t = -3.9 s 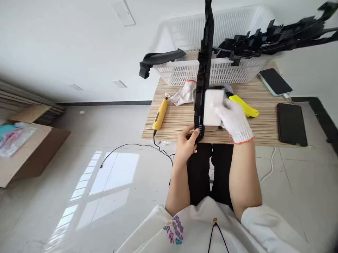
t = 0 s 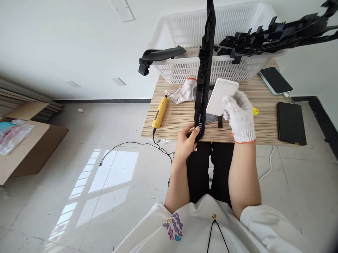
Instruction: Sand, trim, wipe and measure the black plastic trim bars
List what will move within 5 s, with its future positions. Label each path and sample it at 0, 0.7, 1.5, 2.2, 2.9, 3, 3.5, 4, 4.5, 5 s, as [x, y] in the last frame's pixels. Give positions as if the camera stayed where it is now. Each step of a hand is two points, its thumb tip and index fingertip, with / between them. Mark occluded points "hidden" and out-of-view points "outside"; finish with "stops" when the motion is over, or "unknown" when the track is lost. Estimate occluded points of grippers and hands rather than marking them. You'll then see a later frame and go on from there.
white and grey sanding block: [222, 97] [214, 100] [205, 105] [204, 104] [214, 96] [200, 108] [199, 108] [201, 107] [205, 103] [202, 105]

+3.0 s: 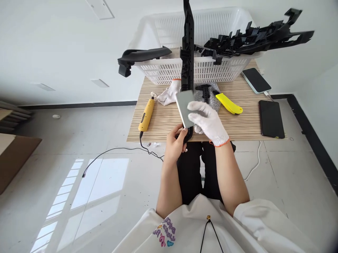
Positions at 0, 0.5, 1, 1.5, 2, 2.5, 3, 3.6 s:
white and grey sanding block: [186, 108] [186, 108] [187, 107] [191, 104] [188, 105] [197, 102] [197, 95] [189, 105]
left hand: [187, 127]/[187, 125] [187, 127]/[187, 125] [187, 127]/[187, 125] [187, 126]/[187, 125] [188, 127]/[187, 125] [188, 126]/[180, 124] [192, 131]/[186, 125] [189, 129]/[185, 125]

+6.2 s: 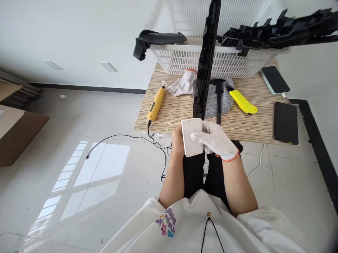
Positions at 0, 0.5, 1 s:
white and grey sanding block: [193, 137] [193, 128] [193, 129]

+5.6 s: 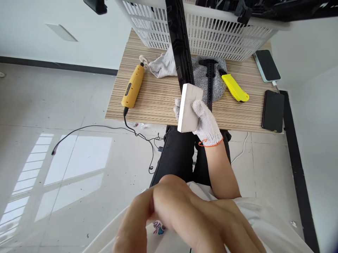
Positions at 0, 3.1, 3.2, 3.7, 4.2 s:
long black plastic trim bar: [178, 32] [177, 18] [178, 15] [185, 26] outside
white and grey sanding block: [190, 108] [196, 114] [195, 115] [193, 110] [191, 75]
right hand: [194, 100]/[185, 99] [203, 102]/[193, 103] [204, 103]/[193, 102] [199, 100]/[180, 101] [194, 60]/[192, 60]

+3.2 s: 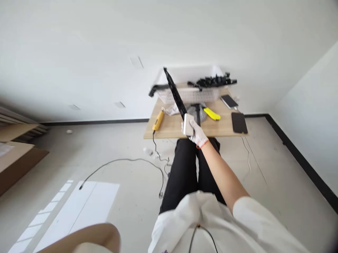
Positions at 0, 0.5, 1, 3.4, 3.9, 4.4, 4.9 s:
long black plastic trim bar: [176, 96] [180, 96] [177, 84] [180, 91] stops
white and grey sanding block: [188, 125] [187, 124] [185, 110] hidden [185, 121] stops
right hand: [189, 118]/[187, 120] [189, 119]/[181, 121] [184, 105]/[184, 105] unknown

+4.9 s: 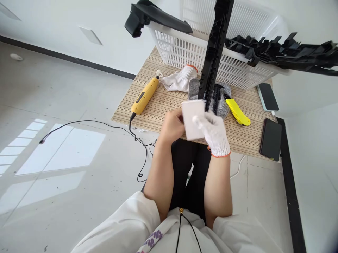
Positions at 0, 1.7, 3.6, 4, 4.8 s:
white and grey sanding block: [194, 119] [189, 126] [197, 114] [226, 108] [211, 109]
right hand: [196, 115]/[194, 122] [193, 115]/[195, 123] [197, 111]/[195, 120] [220, 112]/[217, 114] [215, 113]/[214, 93]

